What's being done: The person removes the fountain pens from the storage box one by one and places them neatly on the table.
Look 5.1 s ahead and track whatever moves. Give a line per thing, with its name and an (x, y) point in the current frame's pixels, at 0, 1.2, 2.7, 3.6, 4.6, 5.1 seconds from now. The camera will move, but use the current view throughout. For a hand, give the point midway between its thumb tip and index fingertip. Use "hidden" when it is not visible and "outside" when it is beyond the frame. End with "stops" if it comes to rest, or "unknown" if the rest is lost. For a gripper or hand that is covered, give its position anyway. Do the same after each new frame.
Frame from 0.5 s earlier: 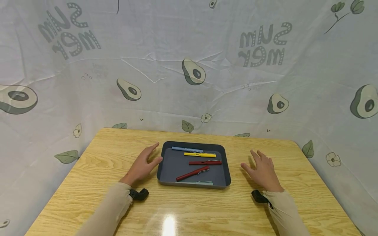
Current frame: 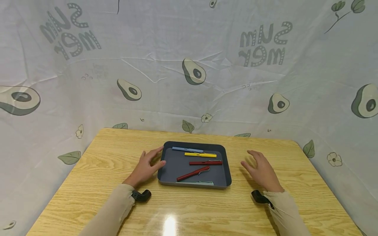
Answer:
red fountain pen: (193, 174) (193, 174) (193, 173) (192, 171) (208, 156) (213, 155)
right hand: (247, 157) (234, 156) (209, 170) (209, 170) (227, 158) (231, 157)

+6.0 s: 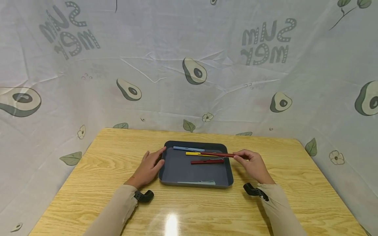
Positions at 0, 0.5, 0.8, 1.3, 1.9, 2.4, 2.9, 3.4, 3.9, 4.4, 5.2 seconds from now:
red fountain pen: (217, 155) (221, 153) (222, 153) (223, 150) (239, 155) (246, 157) stops
right hand: (237, 155) (239, 155) (240, 155) (243, 153) (259, 155) (265, 157) (260, 157) (260, 155) (259, 149) (248, 149) (244, 150)

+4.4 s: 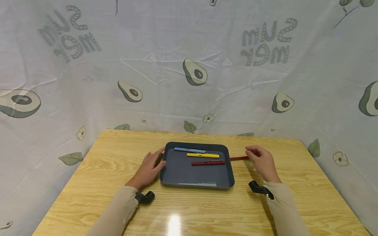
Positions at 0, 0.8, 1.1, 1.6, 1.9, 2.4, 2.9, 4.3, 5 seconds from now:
right hand: (249, 150) (245, 151) (244, 151) (235, 152) (224, 155) (222, 163) (222, 167) (223, 159) (225, 159)

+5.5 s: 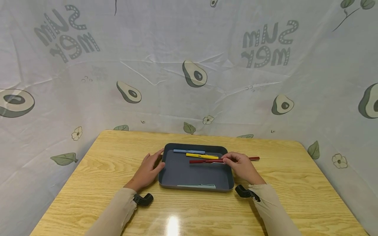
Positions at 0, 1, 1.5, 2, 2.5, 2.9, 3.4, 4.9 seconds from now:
red fountain pen: (207, 161) (208, 161) (209, 161) (225, 156) (243, 155) (255, 154) (248, 162) (245, 160)
right hand: (226, 159) (227, 159) (228, 158) (246, 154) (266, 154) (276, 156) (267, 161) (259, 151)

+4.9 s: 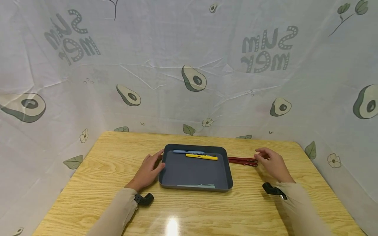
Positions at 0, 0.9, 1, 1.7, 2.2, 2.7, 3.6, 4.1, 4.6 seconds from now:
right hand: (257, 153) (232, 151) (232, 152) (229, 153) (228, 153) (226, 153) (213, 155) (213, 158) (214, 162)

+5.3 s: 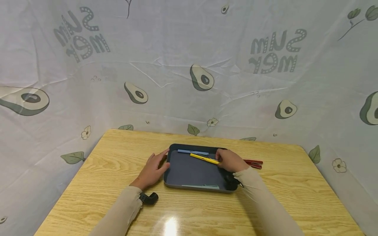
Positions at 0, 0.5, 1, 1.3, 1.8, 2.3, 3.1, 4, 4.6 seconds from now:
yellow fountain pen: (206, 159) (207, 157) (206, 157) (205, 159) (205, 160) (207, 158) (215, 162) (220, 163) (239, 161)
right hand: (221, 162) (222, 158) (222, 158) (221, 159) (222, 158) (225, 157) (233, 161) (239, 163) (258, 163)

